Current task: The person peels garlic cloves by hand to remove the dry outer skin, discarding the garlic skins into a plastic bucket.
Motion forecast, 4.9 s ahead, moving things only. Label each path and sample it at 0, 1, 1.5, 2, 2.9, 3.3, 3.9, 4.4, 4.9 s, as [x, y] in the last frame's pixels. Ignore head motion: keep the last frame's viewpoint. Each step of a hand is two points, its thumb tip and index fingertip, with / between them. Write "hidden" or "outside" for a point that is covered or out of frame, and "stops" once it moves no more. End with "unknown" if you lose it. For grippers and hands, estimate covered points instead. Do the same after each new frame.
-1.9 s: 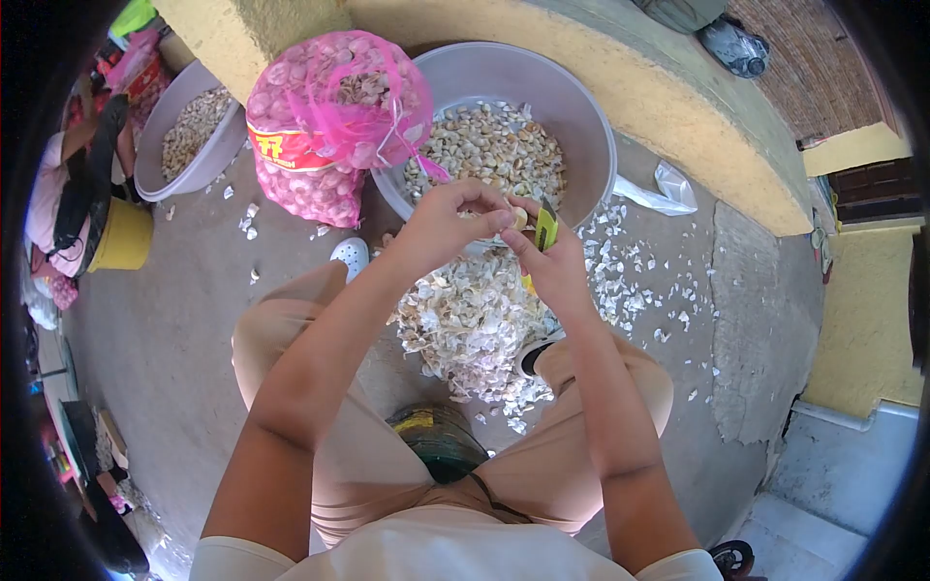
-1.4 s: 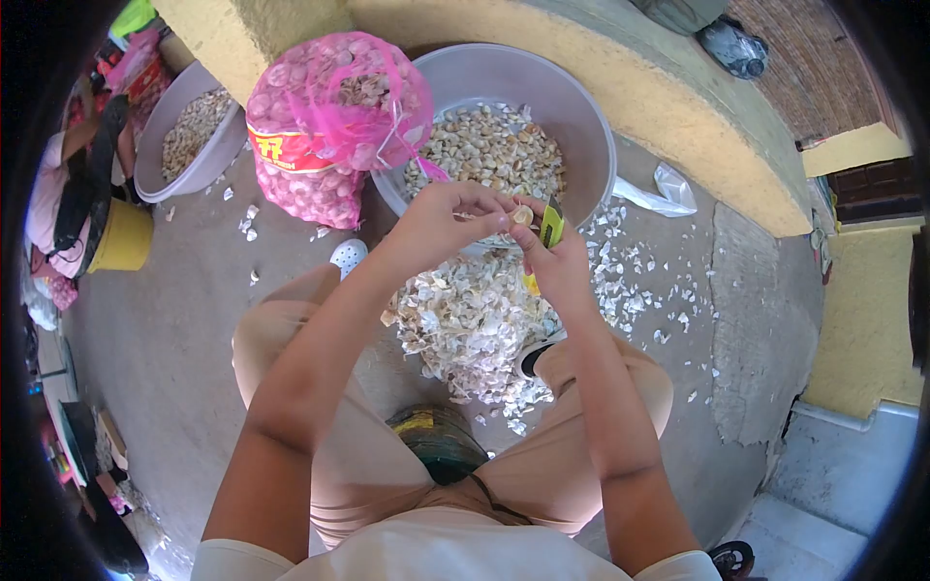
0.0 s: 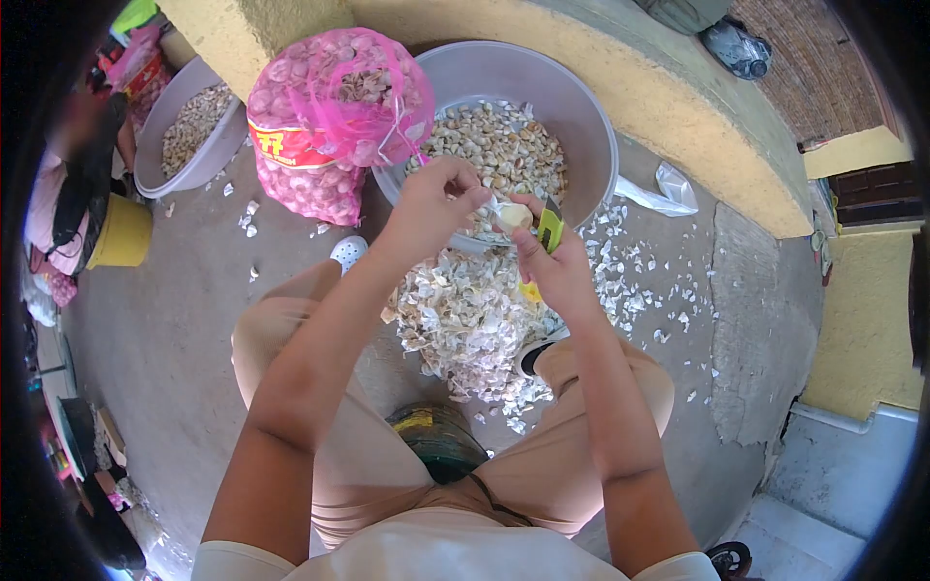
small piece of garlic: [513, 218] [506, 226] [510, 223] [513, 226] [509, 226] [516, 238] [518, 232] [510, 241] [504, 237]
left hand: [485, 199]/[476, 194] [496, 221]/[489, 220] [493, 224]/[486, 224] [503, 213]/[497, 229] [504, 221]/[509, 203] [495, 241]/[505, 225] [495, 236]/[500, 225] [491, 234]/[494, 227] [484, 209]/[485, 206]
right hand: [511, 234]/[512, 203] [513, 231]/[503, 207] [511, 225]/[511, 215] [516, 229]/[515, 216] [522, 216]/[515, 211] [523, 217]/[510, 225] [526, 215]/[512, 228] [514, 226]/[506, 236] [511, 230]/[498, 225]

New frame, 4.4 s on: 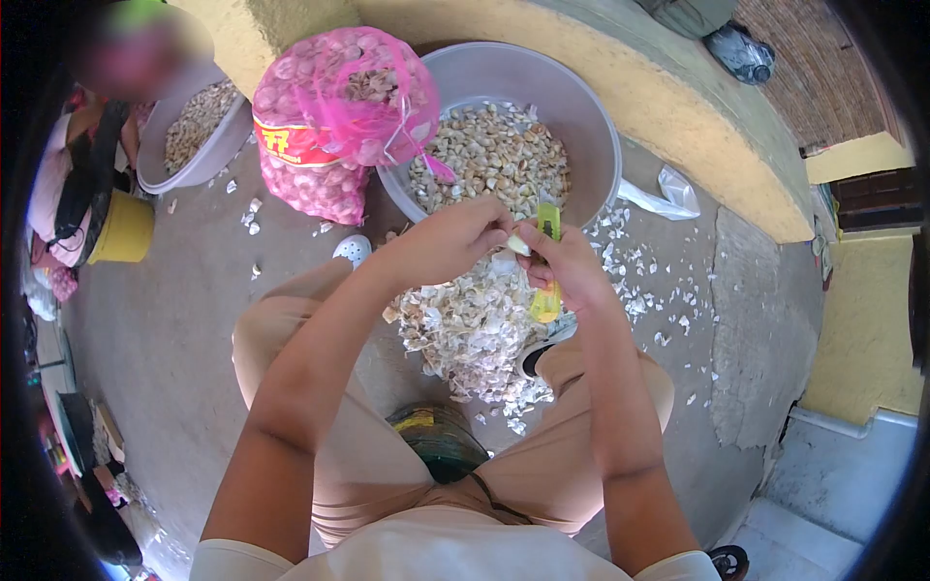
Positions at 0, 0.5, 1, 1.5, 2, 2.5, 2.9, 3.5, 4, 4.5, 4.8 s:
yellow-green utility knife: [548, 259] [545, 256] [549, 256] [543, 261] [546, 260] [538, 260] [537, 258] [535, 258] [574, 242] [546, 235] [542, 227]
small piece of garlic: [517, 243] [511, 239] [520, 225] [516, 223] [517, 225] [508, 221] [506, 225] [511, 241] [539, 174] hidden hidden
left hand: [499, 236]/[501, 229] [492, 211]/[492, 208] [504, 230]/[509, 215] [498, 227]/[502, 210] [497, 230]/[501, 218] [497, 205]/[495, 193] [509, 216]/[504, 209] [456, 197]/[444, 191] [453, 253]/[465, 226] [379, 114]/[376, 116] [377, 133]/[374, 134]
right hand: [521, 228]/[513, 237] [519, 232]/[505, 227] [524, 227]/[536, 220] [522, 226]/[528, 222] [516, 231]/[530, 225] [514, 227]/[514, 215] [519, 225]/[515, 210] [517, 236]/[501, 223] [561, 201]/[569, 193] [522, 204]/[516, 198] [518, 195]/[510, 193]

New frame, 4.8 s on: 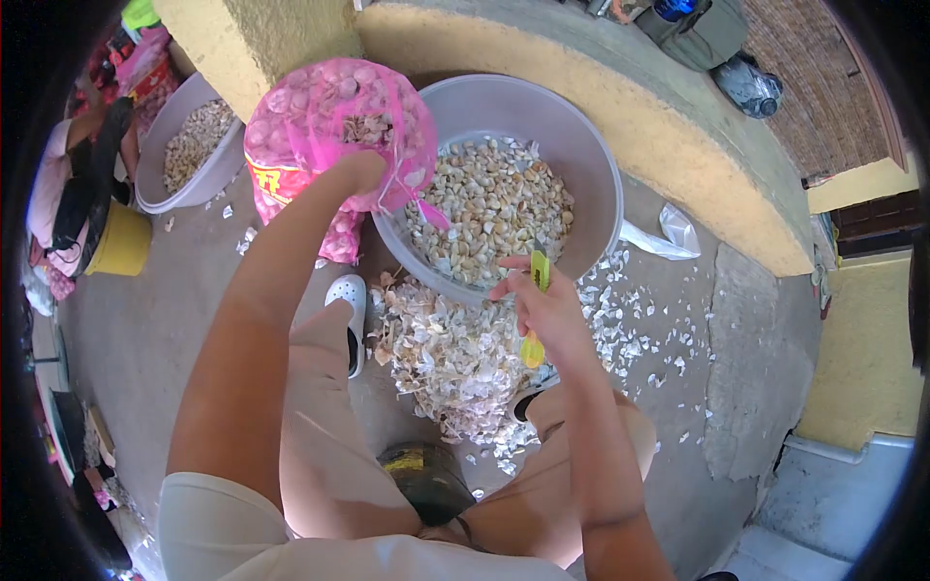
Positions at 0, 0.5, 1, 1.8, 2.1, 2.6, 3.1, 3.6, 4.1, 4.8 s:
yellow-green utility knife: [536, 305] [536, 309] [534, 318] [526, 325] [530, 323] [523, 329] [544, 326] [542, 322] [534, 319] [518, 315]
whole white garlic bulb: hidden hidden hidden hidden [381, 173] [398, 174] [490, 304] [497, 296] [474, 294] [479, 297]
pink mesh sack of garlic: [333, 153] [336, 153] [338, 154] [337, 151] [339, 152] [332, 172] stops
left hand: [371, 178]/[369, 178] [366, 173]/[362, 174] [363, 164]/[378, 171] [384, 190]/[372, 182] [391, 176]/[374, 173] [398, 167]/[416, 166] [493, 261]/[505, 305] [499, 261]/[502, 290] [471, 269]/[483, 270] [486, 283]/[494, 283]
right hand: [513, 272]/[505, 266] [512, 279]/[505, 279] [516, 284]/[504, 282] [506, 293]/[496, 293] [511, 291]/[500, 292] [492, 305]/[495, 286] [504, 323]/[513, 305] [500, 314]/[513, 301] [500, 336]/[516, 326] [486, 323]/[508, 312]

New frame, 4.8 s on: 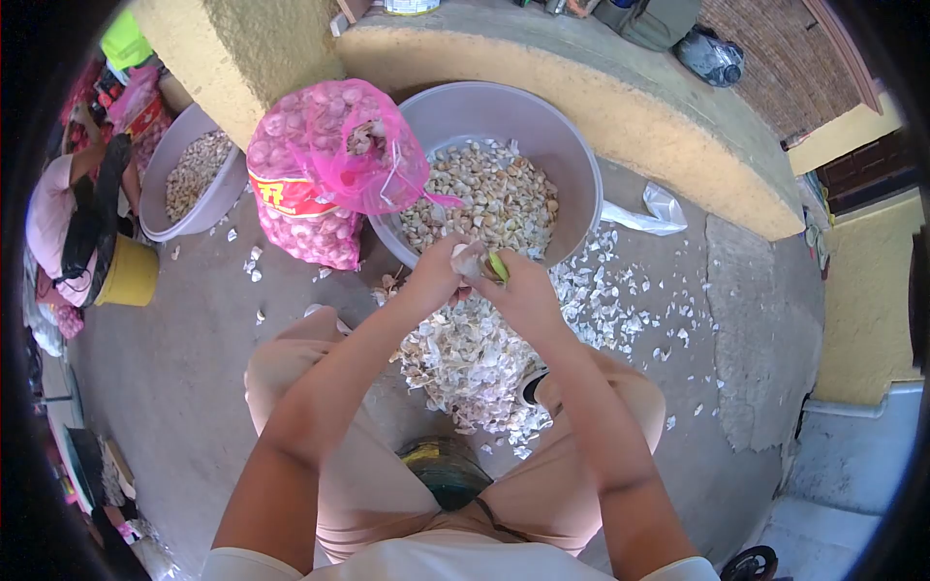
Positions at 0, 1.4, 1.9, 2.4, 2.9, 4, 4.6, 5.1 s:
yellow-green utility knife: [501, 272] [542, 272] [501, 264] [512, 299] [511, 270] [509, 271] [488, 296] [506, 267]
whole white garlic bulb: [466, 261] [463, 238] [473, 241] [473, 242] [475, 244] [474, 244] [458, 228] [471, 243]
left hand: [471, 249]/[479, 251] [455, 213]/[478, 226] [465, 221]/[484, 216] [460, 225]/[483, 219] [472, 237]/[483, 223] [469, 235]/[479, 222] [437, 205]/[460, 203] [465, 232]/[477, 221]
right hand: [474, 281]/[494, 272] [517, 273]/[533, 263] [503, 265]/[503, 273] [500, 253]/[489, 270] [489, 255]/[504, 279] [484, 257]/[499, 274] [469, 304]/[490, 303] [483, 262]/[492, 278]

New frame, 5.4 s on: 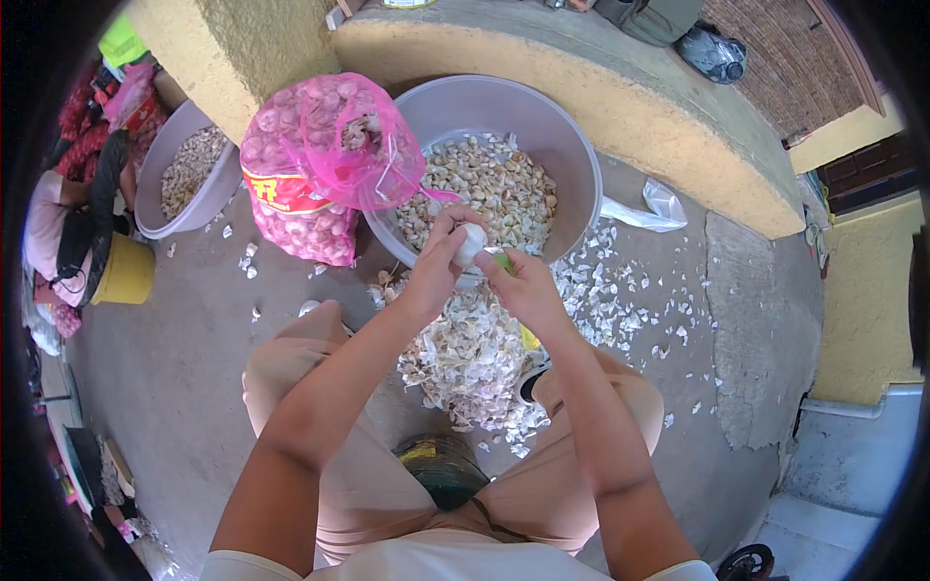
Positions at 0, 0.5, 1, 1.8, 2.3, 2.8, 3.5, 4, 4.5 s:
yellow-green utility knife: [506, 269] [505, 270] [477, 291] [502, 271] [499, 274] [504, 271] [505, 284] [504, 270] [500, 271]
left hand: [461, 232]/[474, 219] [461, 235]/[473, 219] [460, 224]/[472, 218] [449, 215]/[470, 231] [449, 214]/[469, 240] [454, 219]/[469, 245] [450, 211]/[473, 229] [463, 225]/[483, 247] [461, 233]/[481, 247]
right hand: [479, 259]/[487, 275] [478, 258]/[483, 278] [453, 294]/[472, 304] [490, 268]/[486, 232] [484, 279]/[477, 236] [481, 274]/[478, 243] [495, 255]/[498, 272] [479, 264]/[486, 275] [474, 269]/[479, 281]

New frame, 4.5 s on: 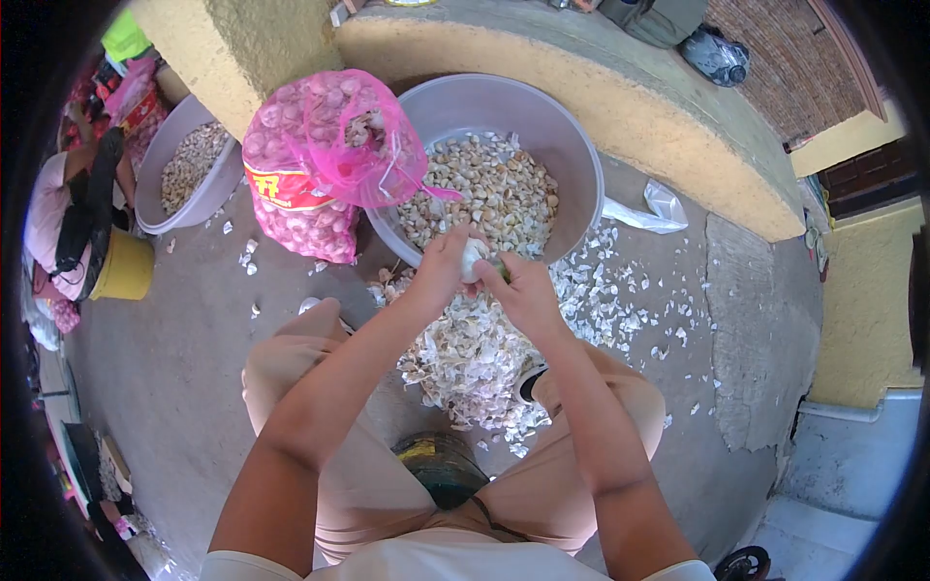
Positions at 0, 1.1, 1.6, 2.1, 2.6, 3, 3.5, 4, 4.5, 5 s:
yellow-green utility knife: [504, 270] [495, 270] [494, 275] [474, 311] [492, 271] [501, 269] [501, 272] [498, 279] [498, 266] [497, 263]
whole white garlic bulb: [474, 259] [466, 258] [466, 260] [453, 251] [465, 250] stops
left hand: [465, 232]/[485, 246] [452, 210]/[482, 245] [453, 214]/[481, 252] [435, 211]/[463, 234] [445, 212]/[477, 234] [456, 216]/[480, 230] [455, 218]/[472, 226] [450, 220]/[464, 225] [452, 214]/[467, 222] [456, 217]/[474, 227]
right hand: [478, 268]/[483, 279] [475, 277]/[485, 269] [473, 282]/[485, 274] [445, 318]/[471, 308] [466, 278]/[482, 267] [475, 260]/[486, 274] [481, 253]/[477, 269] [467, 269]/[474, 268] [471, 266]/[491, 265] [472, 263]/[491, 267]

